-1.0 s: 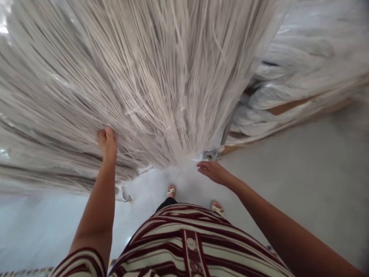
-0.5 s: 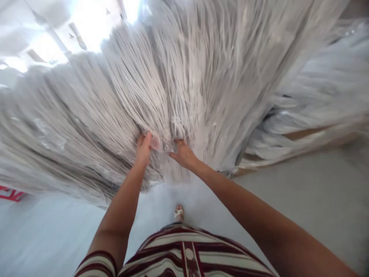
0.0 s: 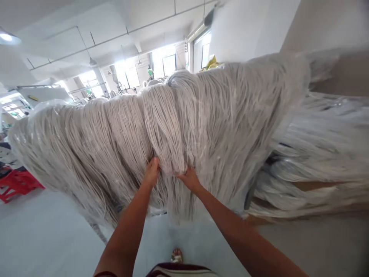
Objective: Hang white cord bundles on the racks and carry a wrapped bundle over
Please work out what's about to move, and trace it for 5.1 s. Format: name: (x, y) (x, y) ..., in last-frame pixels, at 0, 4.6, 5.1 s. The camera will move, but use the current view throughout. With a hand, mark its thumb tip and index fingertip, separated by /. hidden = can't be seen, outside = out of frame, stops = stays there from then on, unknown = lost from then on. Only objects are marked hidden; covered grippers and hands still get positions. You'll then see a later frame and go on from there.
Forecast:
plastic-wrapped white cord bundle: (170, 146) (178, 136) (175, 143)
left hand: (156, 158)/(163, 157) (198, 160)/(191, 154) (191, 160)/(186, 150)
right hand: (176, 173)/(177, 166) (222, 246)/(224, 240) (189, 172)/(199, 170)

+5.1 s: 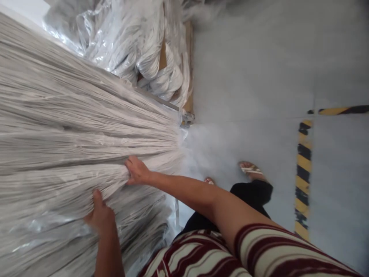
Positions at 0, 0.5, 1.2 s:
plastic-wrapped white cord bundle: (89, 182) (76, 191) (81, 170)
left hand: (96, 192)/(85, 190) (97, 217)/(92, 212) (100, 226)/(97, 226)
right hand: (123, 184)/(125, 167) (106, 191)/(108, 175) (123, 181)/(126, 168)

